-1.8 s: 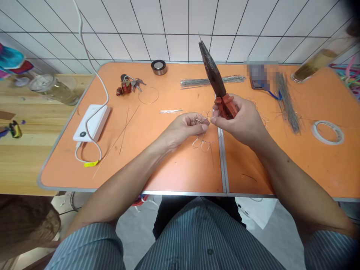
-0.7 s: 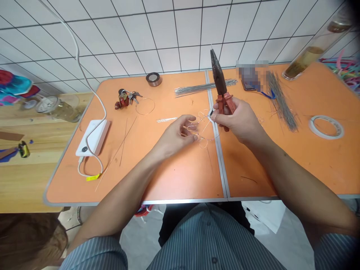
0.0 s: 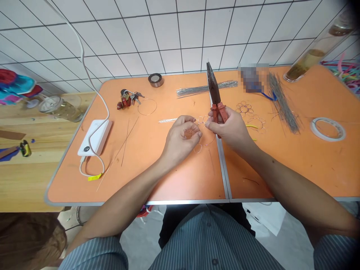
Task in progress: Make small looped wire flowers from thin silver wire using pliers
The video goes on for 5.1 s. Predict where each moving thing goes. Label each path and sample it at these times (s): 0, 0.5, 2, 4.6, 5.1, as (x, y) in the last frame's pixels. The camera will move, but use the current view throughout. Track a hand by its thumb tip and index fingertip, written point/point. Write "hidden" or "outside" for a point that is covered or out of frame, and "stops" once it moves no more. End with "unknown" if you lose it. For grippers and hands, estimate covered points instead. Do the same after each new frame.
red-handled long-nose pliers: (216, 98) (214, 100) (212, 101) (221, 139) (218, 140)
wire ring with looped petals: (196, 135) (196, 141) (198, 141) (185, 159) (184, 159)
left hand: (201, 133)/(199, 135) (204, 132)/(198, 133) (203, 134)/(198, 133) (185, 157)/(189, 143) (186, 150)/(186, 138)
right hand: (206, 123)/(209, 113) (203, 128)/(207, 116) (203, 130)/(206, 117) (231, 137)/(227, 140) (223, 131)/(223, 134)

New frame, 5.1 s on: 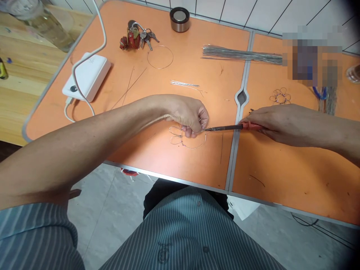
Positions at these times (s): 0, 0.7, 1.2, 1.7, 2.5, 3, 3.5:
red-handled long-nose pliers: (238, 127) (286, 167) (262, 150) (257, 146) (260, 145) (251, 134) (242, 123)
left hand: (198, 127)/(203, 112) (195, 136)/(202, 124) (197, 135)/(198, 132) (204, 127)/(210, 123) (112, 151)/(110, 153) unknown
right hand: (250, 117)/(246, 121) (302, 162)/(278, 161) (285, 156)/(269, 153) (277, 151)/(268, 152) (278, 151)/(270, 150) unknown

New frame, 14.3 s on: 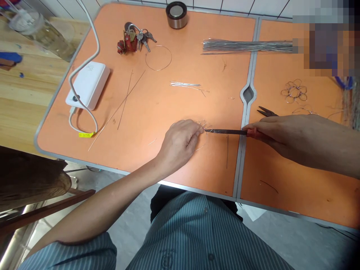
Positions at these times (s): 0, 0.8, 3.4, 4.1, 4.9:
red-handled long-nose pliers: (242, 132) (242, 132) hidden (239, 136) (251, 149)

